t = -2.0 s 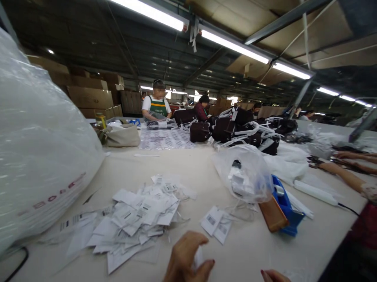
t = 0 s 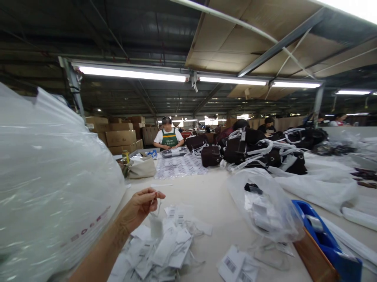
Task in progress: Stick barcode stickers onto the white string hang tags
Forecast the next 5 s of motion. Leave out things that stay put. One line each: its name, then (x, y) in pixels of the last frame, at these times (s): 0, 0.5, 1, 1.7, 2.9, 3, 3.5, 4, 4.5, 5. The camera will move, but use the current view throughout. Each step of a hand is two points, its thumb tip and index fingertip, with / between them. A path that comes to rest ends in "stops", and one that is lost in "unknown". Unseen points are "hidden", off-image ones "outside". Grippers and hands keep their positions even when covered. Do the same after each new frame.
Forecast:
white string hang tag: (156, 228) outside outside outside outside outside outside outside outside outside
curled strip of barcode stickers: hidden outside outside outside outside outside outside outside (202, 281) (199, 266)
left hand: (159, 196)/(157, 198) (170, 232)/(169, 232) outside/(215, 231) outside outside outside outside outside outside (186, 274)/(192, 253)

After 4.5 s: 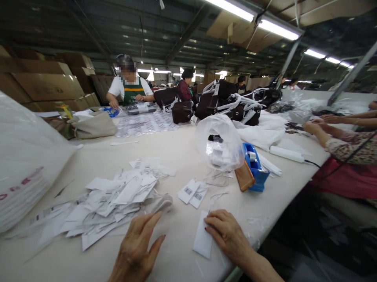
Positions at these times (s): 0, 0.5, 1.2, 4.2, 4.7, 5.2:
curled strip of barcode stickers: (160, 205) (162, 197) (174, 212) (151, 234) stops
barcode sticker: hidden hidden hidden (215, 269) (212, 281) (197, 249)
left hand: (157, 231)/(162, 215) (150, 204)/(156, 190) (166, 204)/(169, 211) (147, 237)/(150, 217) unknown
right hand: (209, 228)/(204, 224) (209, 227)/(204, 224) (208, 226)/(202, 219) (215, 279)/(209, 226) outside/(199, 236) (208, 248)/(204, 250)

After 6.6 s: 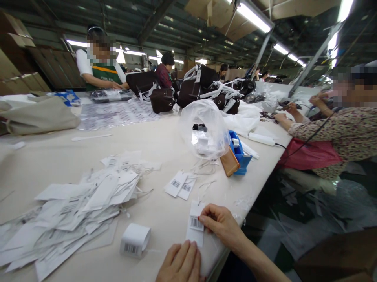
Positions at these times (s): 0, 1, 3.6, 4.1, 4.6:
left hand: (200, 272)/(200, 255) (199, 270)/(199, 256) (106, 197)/(99, 194) (104, 196)/(96, 194) (99, 190)/(83, 187)

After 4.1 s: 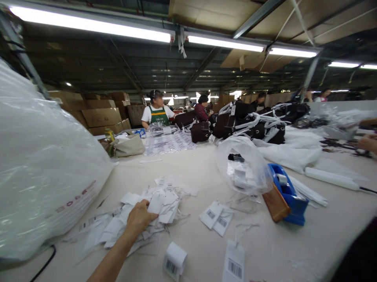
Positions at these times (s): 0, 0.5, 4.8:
left hand: (154, 209)/(149, 206) (153, 203)/(144, 198) (162, 187)/(160, 187)

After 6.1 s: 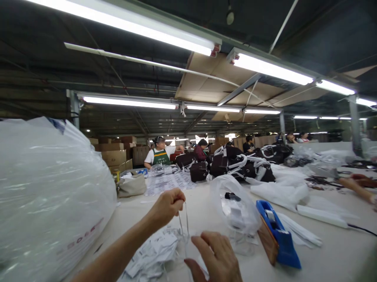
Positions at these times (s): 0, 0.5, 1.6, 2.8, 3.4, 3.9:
white string hang tag: (188, 271) (199, 266) (213, 268) outside outside outside
left hand: (182, 203)/(184, 203) (196, 213)/(194, 208) (200, 222)/(199, 220) outside outside outside
right hand: (192, 253)/(193, 240) (205, 240)/(200, 245) (218, 237)/(218, 242) (228, 213)/(232, 219) (230, 226)/(233, 233) (222, 233)/(221, 235)

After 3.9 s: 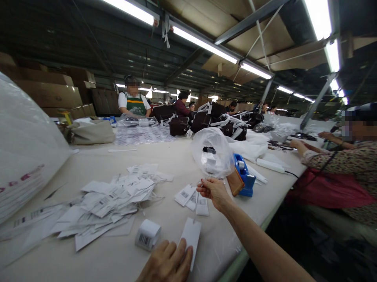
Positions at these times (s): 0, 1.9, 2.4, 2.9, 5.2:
curled strip of barcode stickers: (148, 234) hidden hidden (164, 224) (293, 242)
barcode sticker: hidden hidden hidden (177, 224) (340, 270)
right hand: (201, 178)/(199, 180) (182, 226)/(177, 229) unknown

